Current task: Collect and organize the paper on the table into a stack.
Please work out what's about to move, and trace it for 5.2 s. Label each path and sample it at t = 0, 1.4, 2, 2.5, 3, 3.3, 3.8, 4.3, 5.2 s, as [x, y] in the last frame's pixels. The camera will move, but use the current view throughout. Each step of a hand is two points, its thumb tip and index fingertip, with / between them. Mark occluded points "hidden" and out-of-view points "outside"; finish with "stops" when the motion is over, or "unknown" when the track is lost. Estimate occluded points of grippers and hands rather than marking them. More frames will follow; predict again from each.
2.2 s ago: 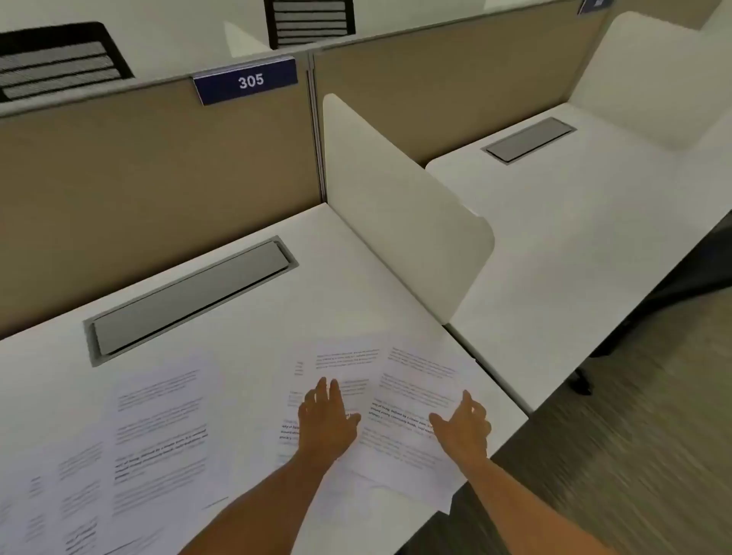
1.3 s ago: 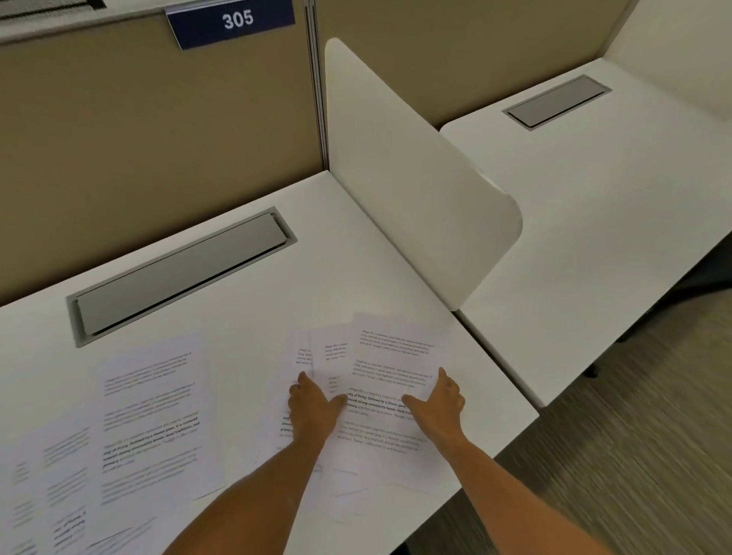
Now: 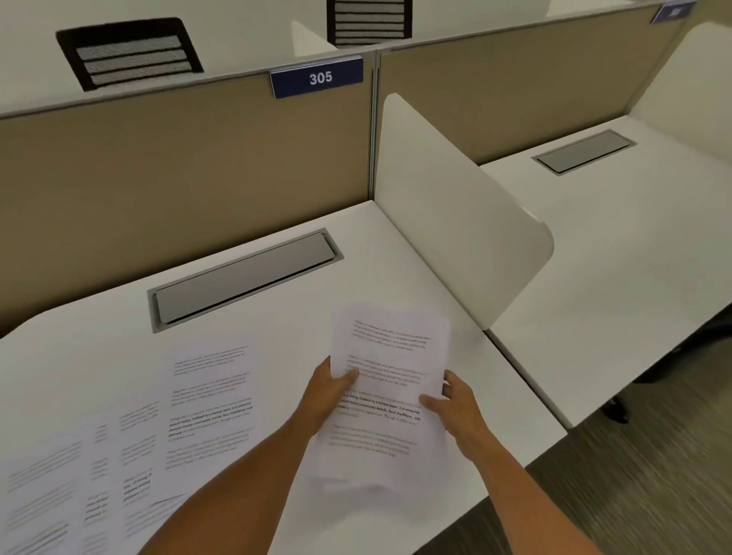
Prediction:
stack of printed paper: [383, 398] [365, 420] [347, 415] [271, 428] [219, 431] [214, 441] [204, 439] [199, 440] [150, 483]
left hand: [359, 369]/[356, 357] [337, 403]/[316, 389] [314, 396]/[307, 393] [232, 414]/[221, 407] [179, 418]/[179, 414] [173, 423]/[160, 427] [172, 427]/[159, 429] [170, 440]/[154, 430] [110, 491]/[106, 478]
right hand: [420, 400]/[424, 375] [393, 411]/[424, 398] [379, 402]/[377, 391] [302, 400]/[295, 384] [258, 411]/[258, 402] [244, 423]/[257, 406] [229, 427]/[255, 403] [218, 426]/[221, 417] [178, 453]/[187, 444]

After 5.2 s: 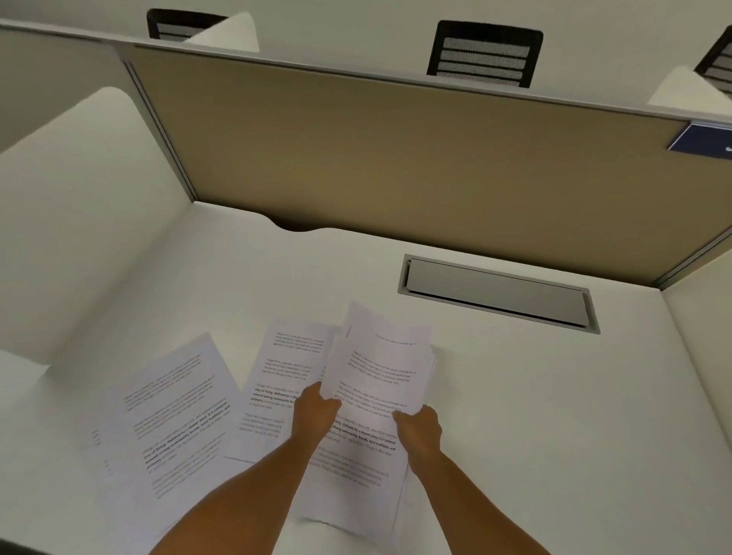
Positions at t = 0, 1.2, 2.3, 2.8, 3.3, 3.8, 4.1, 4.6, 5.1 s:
stack of printed paper: [366, 421] [355, 419] [354, 407] [304, 411] [304, 413] [304, 406] [302, 402] [274, 416] [199, 427]
left hand: [338, 403]/[339, 390] [332, 398]/[306, 382] [325, 389]/[312, 368] [276, 389]/[269, 376] [277, 393]/[257, 375] [279, 389]/[263, 375] [276, 385]/[257, 373] [234, 397]/[208, 386] [143, 430]/[136, 420]
right hand: [396, 415]/[400, 411] [376, 412]/[406, 406] [375, 407]/[385, 397] [329, 399]/[334, 391] [333, 395]/[340, 395] [322, 394]/[342, 382] [325, 393]/[326, 380] [302, 394]/[304, 378] [227, 394]/[228, 379]

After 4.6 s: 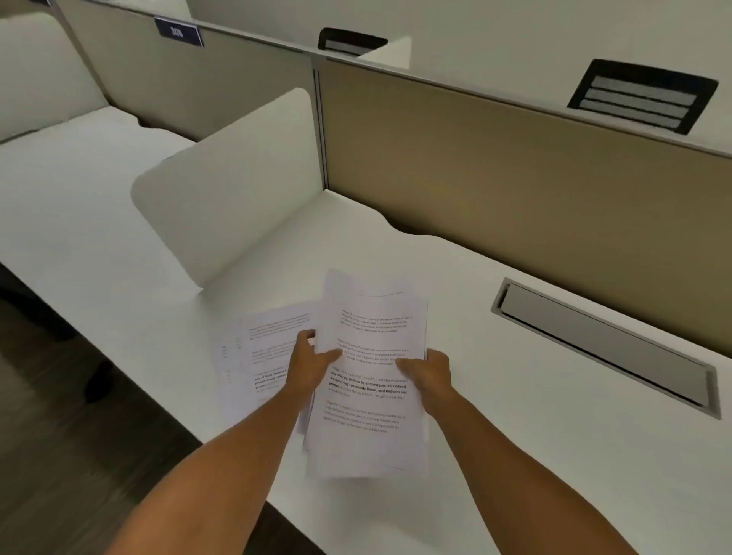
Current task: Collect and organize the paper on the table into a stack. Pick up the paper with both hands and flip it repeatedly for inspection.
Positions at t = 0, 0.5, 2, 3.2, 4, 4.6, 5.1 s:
stack of printed paper: [368, 378] [311, 365] [279, 375] [379, 317] [449, 377] [456, 402] [459, 413]
left hand: [343, 350]/[323, 336] [274, 352]/[269, 343] [251, 360]/[234, 366] [337, 326]/[330, 302] [402, 370]/[401, 352] [418, 388]/[421, 362] [427, 404]/[426, 383]
right hand: [396, 367]/[399, 355] [338, 346]/[340, 334] [296, 353]/[307, 350] [404, 335]/[407, 324] [482, 408]/[494, 395] [498, 417]/[497, 404] [493, 426]/[490, 412]

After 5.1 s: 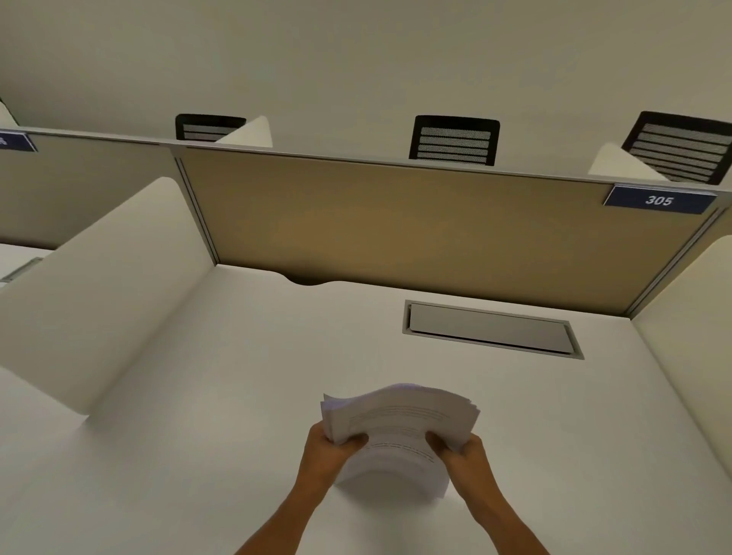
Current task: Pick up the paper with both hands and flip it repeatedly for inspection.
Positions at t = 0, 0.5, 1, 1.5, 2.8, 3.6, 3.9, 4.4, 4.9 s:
stack of printed paper: [397, 437] [397, 438] [400, 437] [403, 433] [410, 428] [417, 422] [442, 433] [418, 426] [405, 430]
left hand: [367, 441]/[361, 421] [369, 440]/[363, 427] [369, 446]/[366, 437] [366, 439]/[368, 429] [380, 424]/[376, 412] [368, 394]/[367, 365] [404, 394]/[407, 392] [363, 404]/[364, 396] [353, 421]/[351, 412]
right hand: [428, 436]/[422, 425] [422, 436]/[416, 433] [427, 442]/[420, 435] [427, 440]/[427, 431] [436, 434]/[437, 419] [443, 400]/[442, 413] [433, 401]/[422, 394] [493, 452]/[486, 433] [467, 437]/[459, 424]

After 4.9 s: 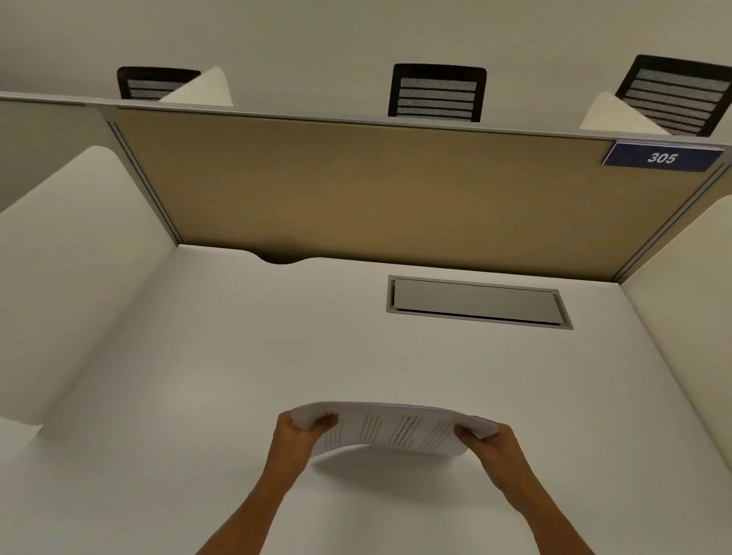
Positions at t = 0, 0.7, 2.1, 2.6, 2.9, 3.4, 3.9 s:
right hand: [457, 431]/[448, 419] [449, 420]/[444, 407] [452, 424]/[448, 411] [453, 425]/[447, 411] [456, 419]/[449, 408] [460, 425]/[451, 418] [452, 410]/[446, 409]

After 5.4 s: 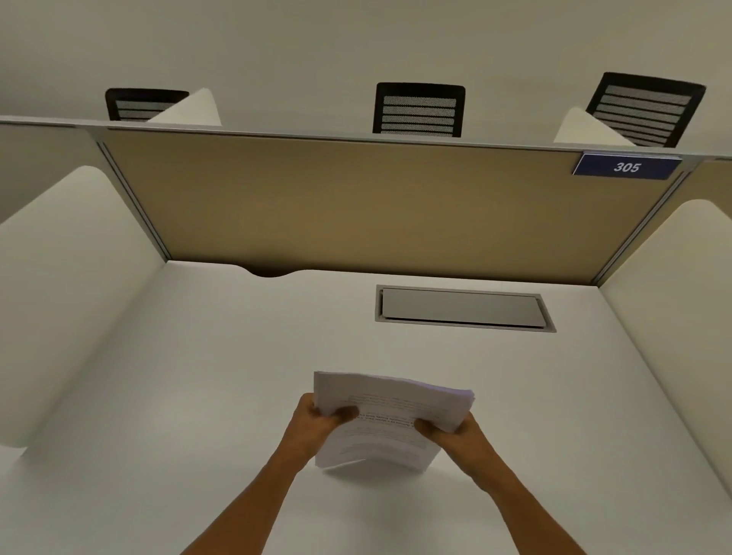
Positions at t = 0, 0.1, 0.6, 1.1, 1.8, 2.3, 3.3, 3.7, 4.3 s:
stack of printed paper: [387, 421] [384, 423] [379, 425] [382, 422] [381, 433] [379, 414] [382, 411] [371, 423] [370, 427]
left hand: [359, 410]/[358, 394] [359, 419]/[355, 396] [354, 426]/[351, 402] [354, 429]/[352, 403] [353, 453]/[353, 430] [329, 402]/[302, 354] [329, 401]/[331, 394] [319, 421]/[318, 408] [316, 432]/[319, 415]
right hand: [414, 421]/[413, 397] [412, 417]/[409, 399] [406, 423]/[402, 405] [408, 418]/[403, 403] [410, 436]/[402, 420] [417, 412]/[409, 418] [445, 409]/[440, 394] [428, 420]/[420, 412] [426, 423]/[420, 411]

